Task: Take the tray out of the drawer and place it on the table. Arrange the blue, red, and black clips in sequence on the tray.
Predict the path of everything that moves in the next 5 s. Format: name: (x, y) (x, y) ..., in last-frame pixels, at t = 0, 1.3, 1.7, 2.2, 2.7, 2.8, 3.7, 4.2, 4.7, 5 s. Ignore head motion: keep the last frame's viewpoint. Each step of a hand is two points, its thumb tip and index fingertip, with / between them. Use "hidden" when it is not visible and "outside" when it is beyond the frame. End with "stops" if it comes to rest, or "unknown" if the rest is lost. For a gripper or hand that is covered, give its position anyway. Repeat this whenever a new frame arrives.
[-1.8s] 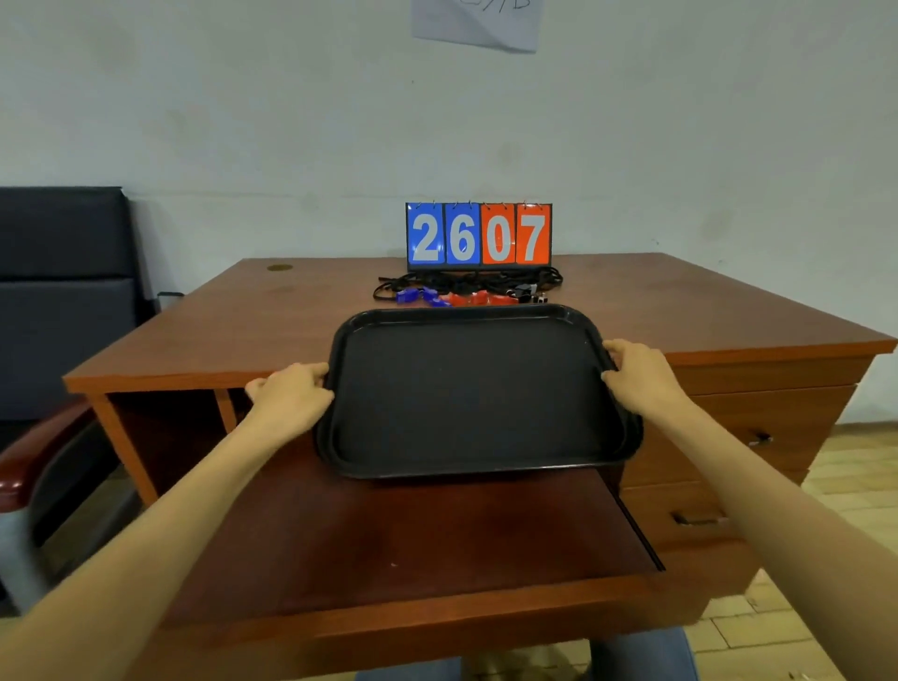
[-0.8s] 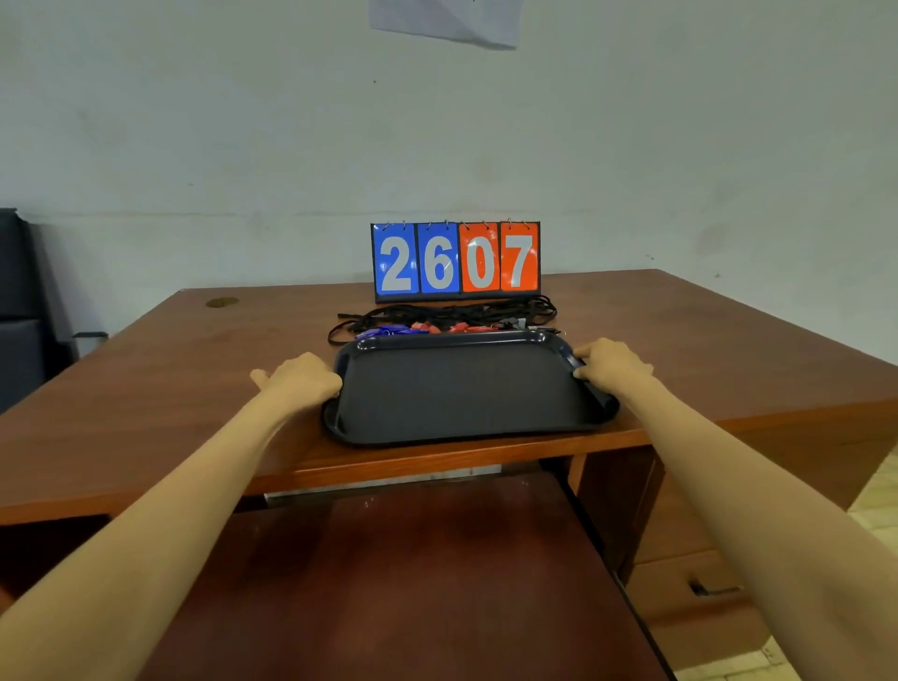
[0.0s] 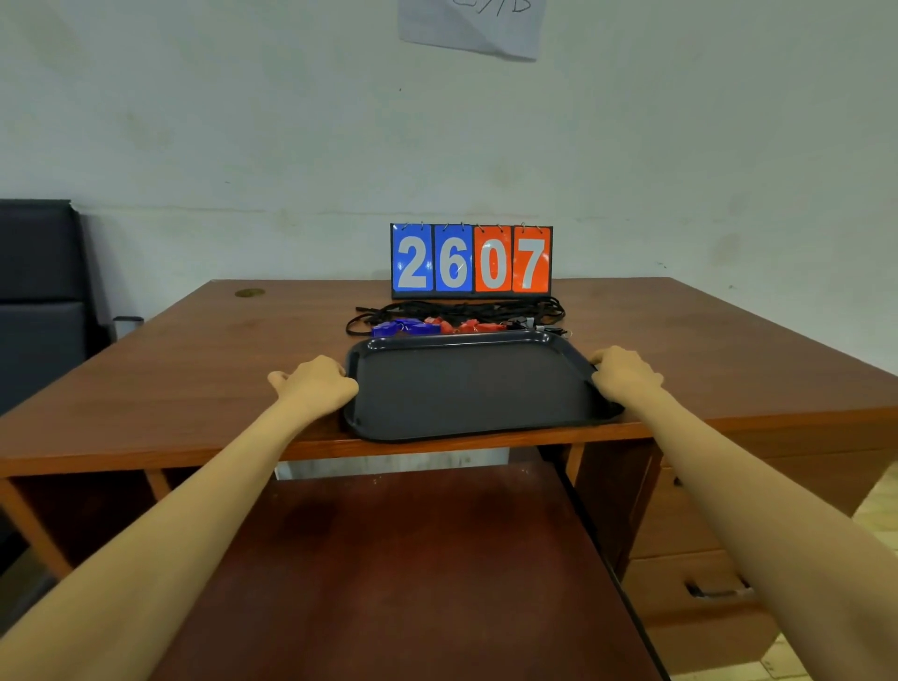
blue whistle clip: (386, 329) (386, 326) (381, 289) (391, 337) (375, 357) (375, 356) (374, 355) (374, 355) (372, 349) (375, 346)
blue whistle clip: (408, 324) (419, 331) (424, 309) (442, 306) (431, 330) (431, 331) (407, 341) (406, 344) (396, 349) (397, 352)
left hand: (342, 384)/(344, 394) (387, 335)/(387, 320) (385, 297)/(374, 272) (410, 350)/(391, 321) (396, 361)/(379, 343) (396, 363)/(378, 334) (397, 332)/(409, 325) (384, 329)/(392, 305) (384, 347)/(382, 335) (382, 343)/(384, 324)
right hand: (599, 370)/(589, 369) (425, 327)/(425, 318) (426, 306)/(427, 294) (432, 313)/(447, 298) (420, 333)/(433, 323) (419, 333)/(433, 324) (399, 343)/(408, 330) (400, 352)/(409, 342) (384, 351)/(404, 351) (394, 353)/(410, 344)

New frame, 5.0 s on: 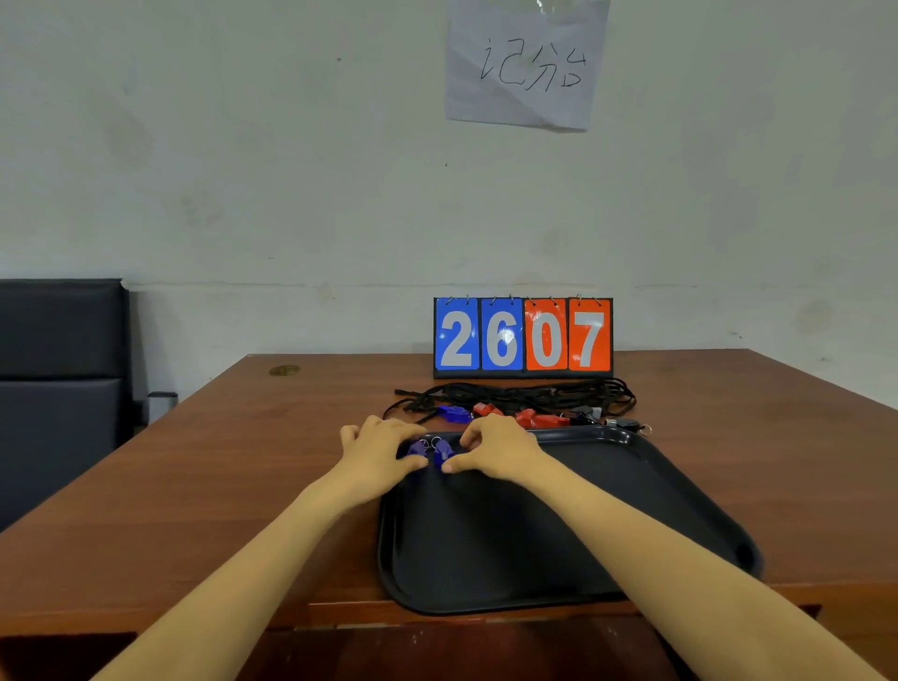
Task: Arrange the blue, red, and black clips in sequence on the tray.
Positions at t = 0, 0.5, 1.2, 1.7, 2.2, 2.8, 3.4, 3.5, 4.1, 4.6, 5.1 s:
blue whistle clip: (457, 414) (457, 414) (465, 392) (490, 461) (487, 468) (466, 453) (475, 459) stops
red whistle clip: (487, 410) (488, 411) (498, 374) (536, 404) (527, 427) (511, 433) (510, 436) (507, 418) (514, 413) (508, 389) (505, 417)
left hand: (426, 446)/(428, 420) (437, 404)/(454, 398) (463, 388)/(455, 389) (505, 472)/(468, 466) (490, 471)/(493, 441) (478, 455)/(473, 435) (503, 424)/(502, 416) (494, 414)/(489, 408) (510, 423)/(502, 416) (496, 403)/(502, 396) (477, 416)/(477, 413)
right hand: (440, 462)/(458, 446) (484, 405)/(491, 395) (492, 375)/(496, 367) (529, 407)/(533, 397) (518, 431)/(520, 418) (506, 440)/(503, 423) (518, 431)/(514, 417) (522, 429)/(527, 413) (506, 415)/(506, 412) (505, 403)/(502, 383) (499, 423)/(500, 426)

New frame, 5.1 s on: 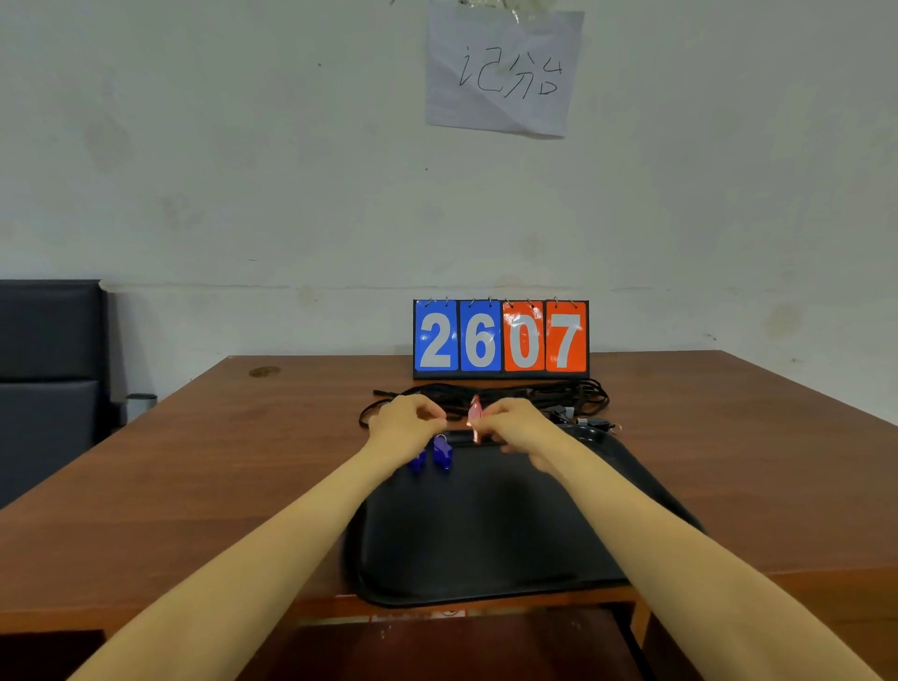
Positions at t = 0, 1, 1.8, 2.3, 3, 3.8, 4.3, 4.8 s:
red whistle clip: (476, 416) (468, 449) (468, 458) stops
red whistle clip: hidden (501, 416) (501, 417) (499, 379) (506, 447) (512, 457) (493, 448) (488, 449)
red whistle clip: hidden (524, 420) (519, 420) (538, 371) (552, 420) (552, 427) (535, 439) (520, 449)
left hand: (448, 415)/(448, 412) (451, 452)/(445, 432) (503, 420)/(496, 416) (505, 391)/(491, 374) (501, 448)/(504, 428) (524, 464)/(514, 440) (506, 453)/(496, 433) (502, 455)/(491, 433)
right hand: (470, 422)/(470, 425) (465, 464)/(462, 433) (523, 419)/(517, 409) (534, 376)/(535, 361) (543, 424)/(548, 412) (545, 435)/(552, 421) (523, 444)/(538, 438) (519, 460)/(525, 436)

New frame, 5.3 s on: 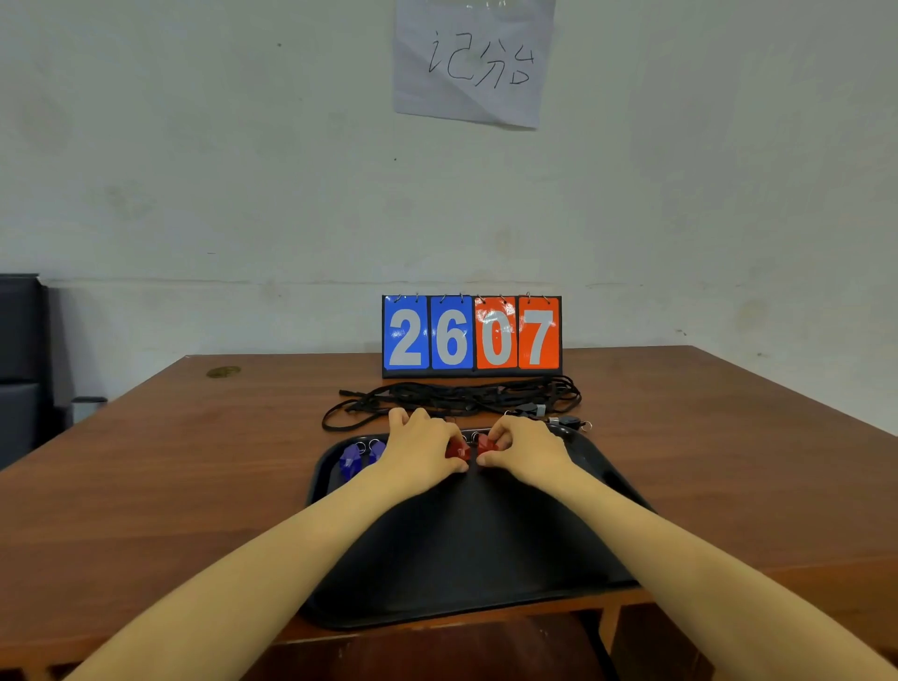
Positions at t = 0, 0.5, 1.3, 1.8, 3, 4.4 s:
black whistle clip: (567, 423) (565, 421) (563, 420) (580, 370) (523, 461) (526, 444)
black whistle clip: (533, 411) (534, 410) (535, 409) (531, 365) (489, 414) (488, 419)
left hand: (471, 457)/(461, 435) (493, 423)/(490, 401) (536, 403)/(527, 400) (526, 359)/(518, 363) (491, 412)/(478, 400) (487, 416)/(477, 401)
right hand: (474, 455)/(488, 438) (537, 417)/(536, 406) (570, 425)/(561, 420) (581, 380)/(579, 368) (541, 448)/(527, 447) (511, 454)/(506, 424)

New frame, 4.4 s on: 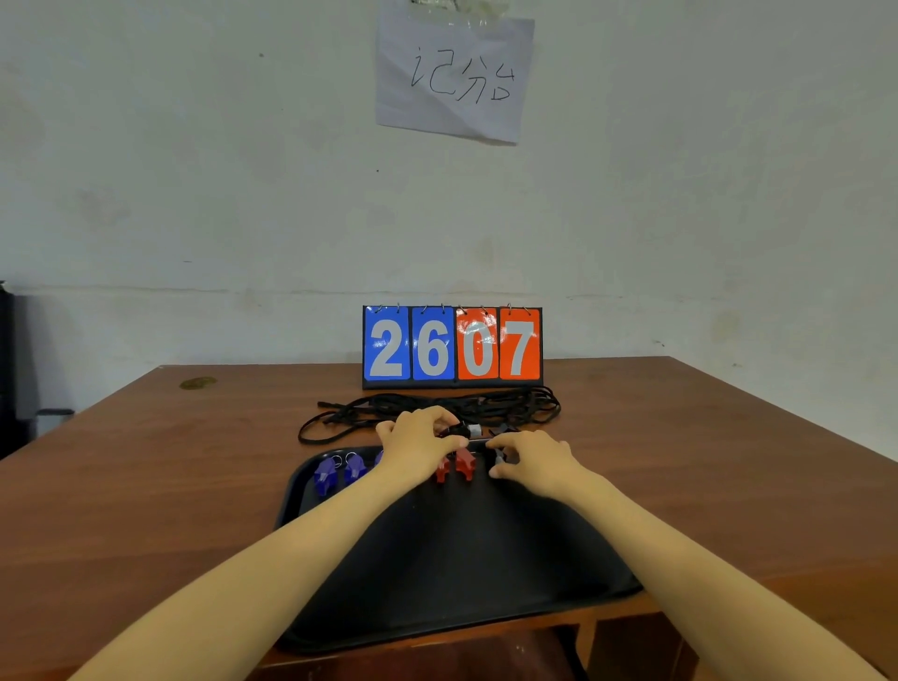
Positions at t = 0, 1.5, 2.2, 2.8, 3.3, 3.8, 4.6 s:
black whistle clip: (466, 431) (522, 458) stops
black whistle clip: (514, 430) (514, 430) (516, 426) (518, 424) (527, 395) (541, 390) (550, 431)
left hand: (465, 429)/(455, 413) (508, 451)/(501, 433) (508, 437)/(503, 427) (513, 419)/(505, 423) (517, 383)/(519, 392) (534, 378)/(530, 387) (519, 423)/(513, 413)
right hand: (489, 467)/(485, 436) (519, 471)/(527, 456) (521, 446)/(531, 431) (521, 419)/(516, 416) (523, 406)/(532, 363) (538, 398)/(538, 373) (546, 446)/(547, 416)

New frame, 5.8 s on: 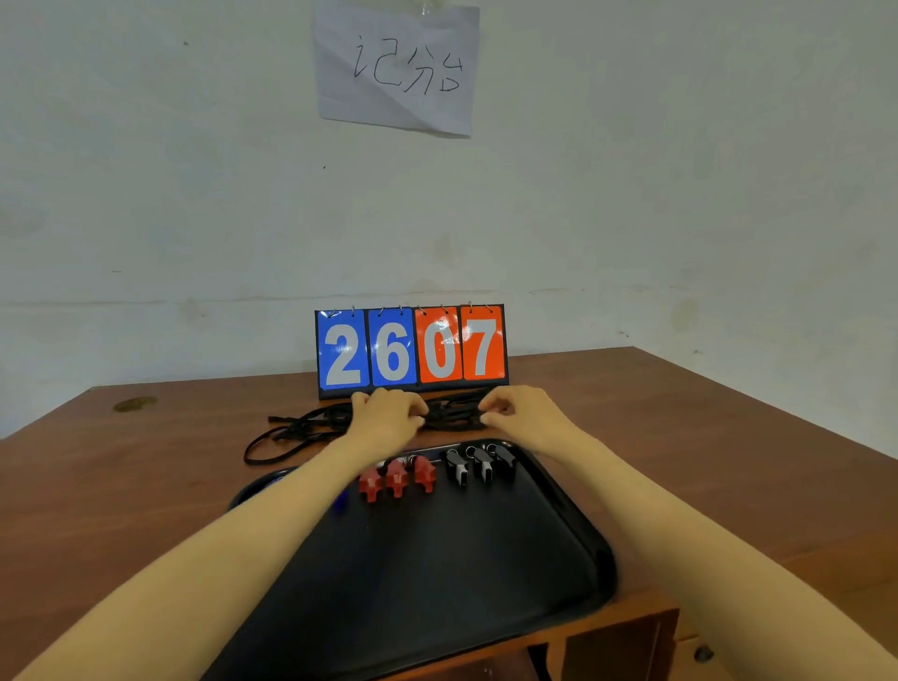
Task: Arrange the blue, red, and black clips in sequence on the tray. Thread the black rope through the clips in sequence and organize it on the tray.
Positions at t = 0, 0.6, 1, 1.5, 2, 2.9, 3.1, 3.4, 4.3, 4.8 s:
black rope lanyard: hidden (385, 426) (385, 420) (369, 352) (353, 321) (373, 343) (377, 354) (386, 356) (420, 350) (396, 420)
left hand: (423, 411)/(427, 401) (383, 431)/(383, 435) (381, 414)/(382, 406) (358, 353)/(362, 368) (293, 319)/(298, 325) (371, 320)/(373, 324) (347, 352)/(361, 354) (373, 383)/(382, 382) (417, 338)/(417, 334) (257, 398)/(281, 389)
right hand: (480, 414)/(476, 405) (381, 442)/(393, 437) (380, 404)/(386, 405) (481, 280)/(475, 283) (567, 303)/(563, 296) (376, 331)/(377, 338) (398, 330)/(395, 341) (414, 316)/(404, 325) (421, 319)/(415, 330) (530, 381)/(522, 376)

